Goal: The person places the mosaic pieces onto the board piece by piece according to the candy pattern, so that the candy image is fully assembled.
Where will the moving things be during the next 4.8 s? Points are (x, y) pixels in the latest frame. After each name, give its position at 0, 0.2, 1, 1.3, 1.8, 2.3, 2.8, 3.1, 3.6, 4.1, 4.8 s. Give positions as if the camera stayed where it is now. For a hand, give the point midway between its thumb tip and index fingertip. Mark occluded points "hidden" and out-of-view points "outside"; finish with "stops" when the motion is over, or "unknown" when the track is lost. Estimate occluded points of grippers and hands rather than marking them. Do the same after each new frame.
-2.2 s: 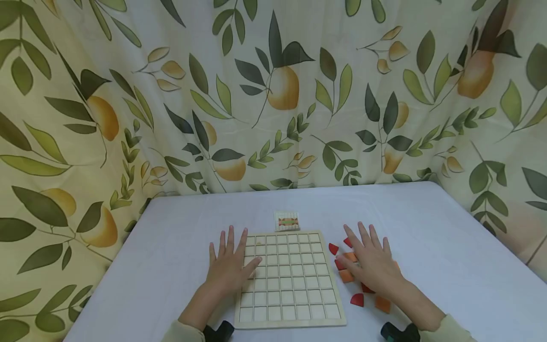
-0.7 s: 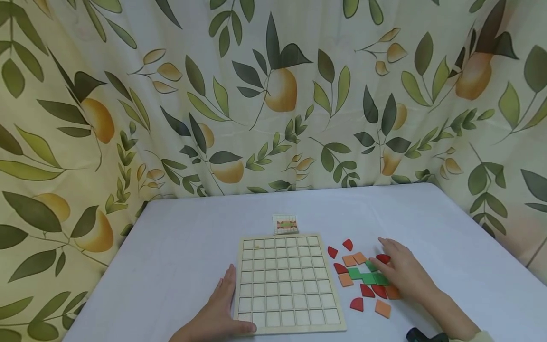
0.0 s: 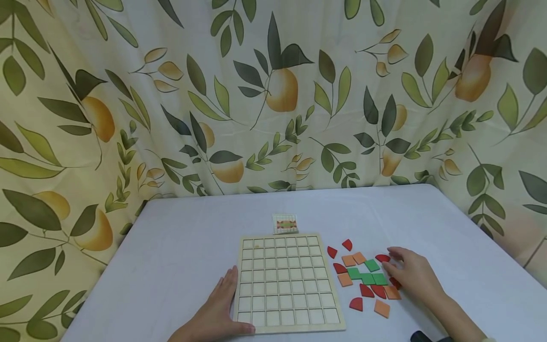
red quarter-circle tile: (382, 258) (382, 258) (382, 258) (382, 257) (381, 256) (362, 252) (342, 255) (332, 259) (323, 262) stops
right hand: (394, 259) (393, 259) (394, 258) (393, 258) (391, 255) (372, 251) (352, 253) (342, 258) (333, 260) (330, 258) (329, 256)

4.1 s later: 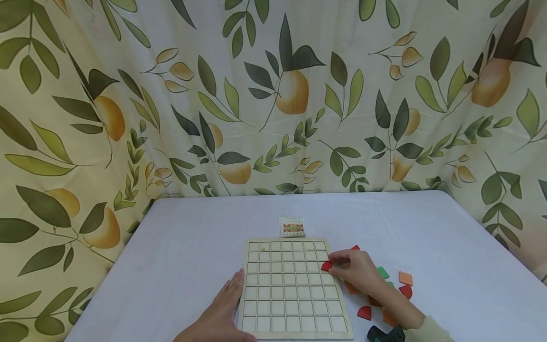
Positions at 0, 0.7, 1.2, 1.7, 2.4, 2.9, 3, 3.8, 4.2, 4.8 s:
right hand: (337, 263) (336, 262) (335, 262) (335, 263) (353, 262) (372, 263) (374, 263) (405, 269) (416, 274) (416, 277)

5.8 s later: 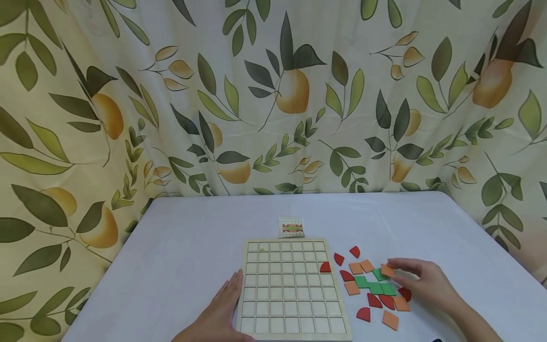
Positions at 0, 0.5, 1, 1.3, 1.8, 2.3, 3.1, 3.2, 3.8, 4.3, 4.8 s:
orange square tile: (388, 271) (367, 274) (346, 276) (341, 277) (334, 281) (328, 279) stops
right hand: (396, 269) (373, 272) (354, 274) (350, 275) (343, 278) (339, 276) (337, 276) (337, 276) (340, 270) (348, 261) (347, 258)

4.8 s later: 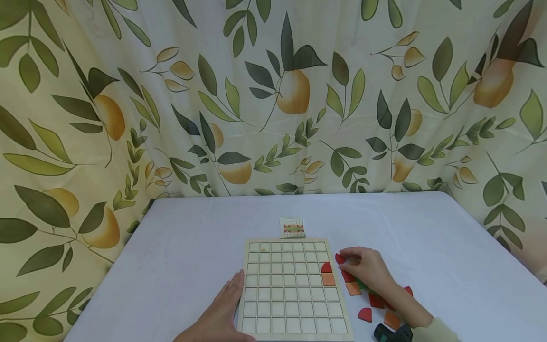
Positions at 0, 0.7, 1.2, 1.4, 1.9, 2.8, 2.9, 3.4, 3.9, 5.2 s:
red quarter-circle tile: (339, 258) (342, 258) (344, 261) (342, 265) (337, 275) (335, 293) stops
right hand: (348, 259) (350, 258) (352, 261) (350, 264) (345, 274) (342, 292) (341, 292) (341, 291) (339, 292) (343, 278)

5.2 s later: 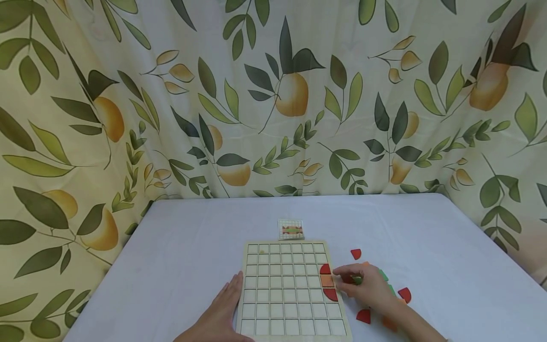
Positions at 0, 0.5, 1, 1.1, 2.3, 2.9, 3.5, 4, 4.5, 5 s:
red quarter-circle tile: (356, 254) (356, 254) (356, 254) (356, 254) (356, 252) (356, 251) (347, 252) (332, 255) (320, 265) (315, 268)
right hand: (342, 279) (352, 262) (357, 256) (358, 255) (365, 251) (363, 250) (353, 250) (339, 254) (325, 262) (320, 265)

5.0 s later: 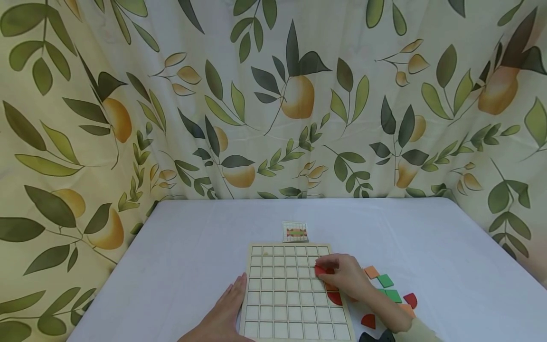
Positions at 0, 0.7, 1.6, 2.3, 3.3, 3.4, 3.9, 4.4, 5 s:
right hand: (325, 268) (322, 269) (320, 269) (327, 267) (364, 272) (368, 272) (387, 277) (391, 276) (393, 278)

